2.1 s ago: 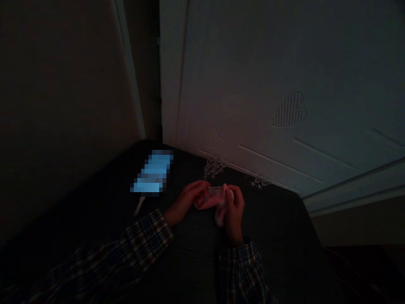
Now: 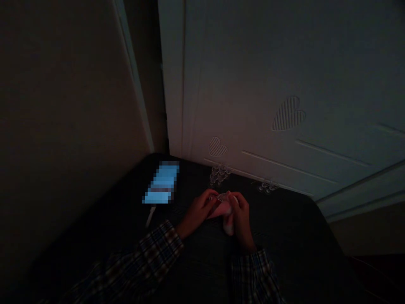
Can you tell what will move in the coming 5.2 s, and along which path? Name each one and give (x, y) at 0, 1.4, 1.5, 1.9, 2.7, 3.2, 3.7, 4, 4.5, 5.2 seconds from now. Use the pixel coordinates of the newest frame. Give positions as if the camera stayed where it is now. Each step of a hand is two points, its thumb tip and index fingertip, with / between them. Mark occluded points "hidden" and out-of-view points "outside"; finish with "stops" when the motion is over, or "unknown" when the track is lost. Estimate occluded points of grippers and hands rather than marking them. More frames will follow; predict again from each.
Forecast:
pink cloth: (223, 209) (223, 209) (223, 209) (224, 209) (222, 209) (222, 209) (221, 217) (220, 233) (219, 235) (223, 232)
small clear stemmed glass: (222, 198) (222, 198) (222, 198) (222, 198) (220, 199) (220, 199) (220, 206) (217, 222) stops
left hand: (217, 199)/(220, 196) (218, 201)/(219, 200) (218, 201)/(219, 200) (218, 201)/(219, 200) (217, 201)/(217, 200) (217, 202)/(216, 203) (216, 212)/(218, 208) (215, 225)/(216, 221) (213, 230)/(214, 225) (211, 226)/(208, 223)
right hand: (231, 196)/(227, 199) (231, 196)/(227, 199) (231, 196)/(227, 199) (231, 196)/(227, 199) (229, 195)/(225, 198) (228, 197)/(223, 199) (229, 206)/(224, 206) (228, 219)/(223, 218) (226, 225)/(221, 223) (235, 229)/(232, 221)

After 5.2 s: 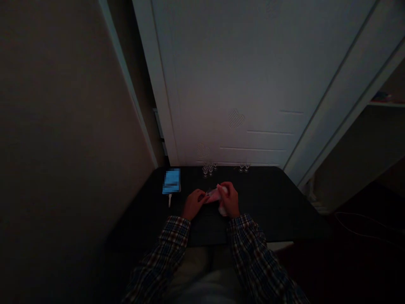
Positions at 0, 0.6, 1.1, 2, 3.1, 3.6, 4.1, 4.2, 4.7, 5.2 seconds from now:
pink cloth: (216, 196) (214, 201) (214, 201) (213, 203) (210, 199) (211, 203) (211, 204) (211, 204) (214, 200) (216, 198)
right hand: (221, 188)/(219, 186) (215, 193)/(214, 193) (215, 192)/(214, 193) (215, 195)/(213, 195) (213, 195)/(213, 197) (213, 196)/(212, 196) (213, 196)/(212, 196) (213, 195)/(212, 196) (218, 189)/(217, 192) (219, 188)/(218, 191)

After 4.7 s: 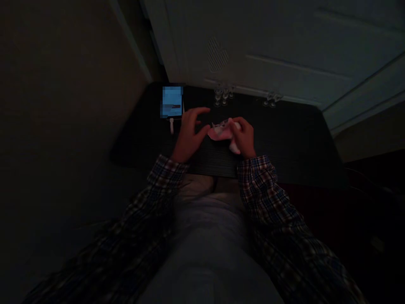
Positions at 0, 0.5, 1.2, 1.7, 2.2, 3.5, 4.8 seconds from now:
left hand: (212, 128)/(214, 111) (217, 131)/(220, 123) (214, 131)/(219, 122) (215, 125)/(219, 124) (217, 132)/(218, 120) (218, 131)/(217, 126) (218, 129)/(218, 125)

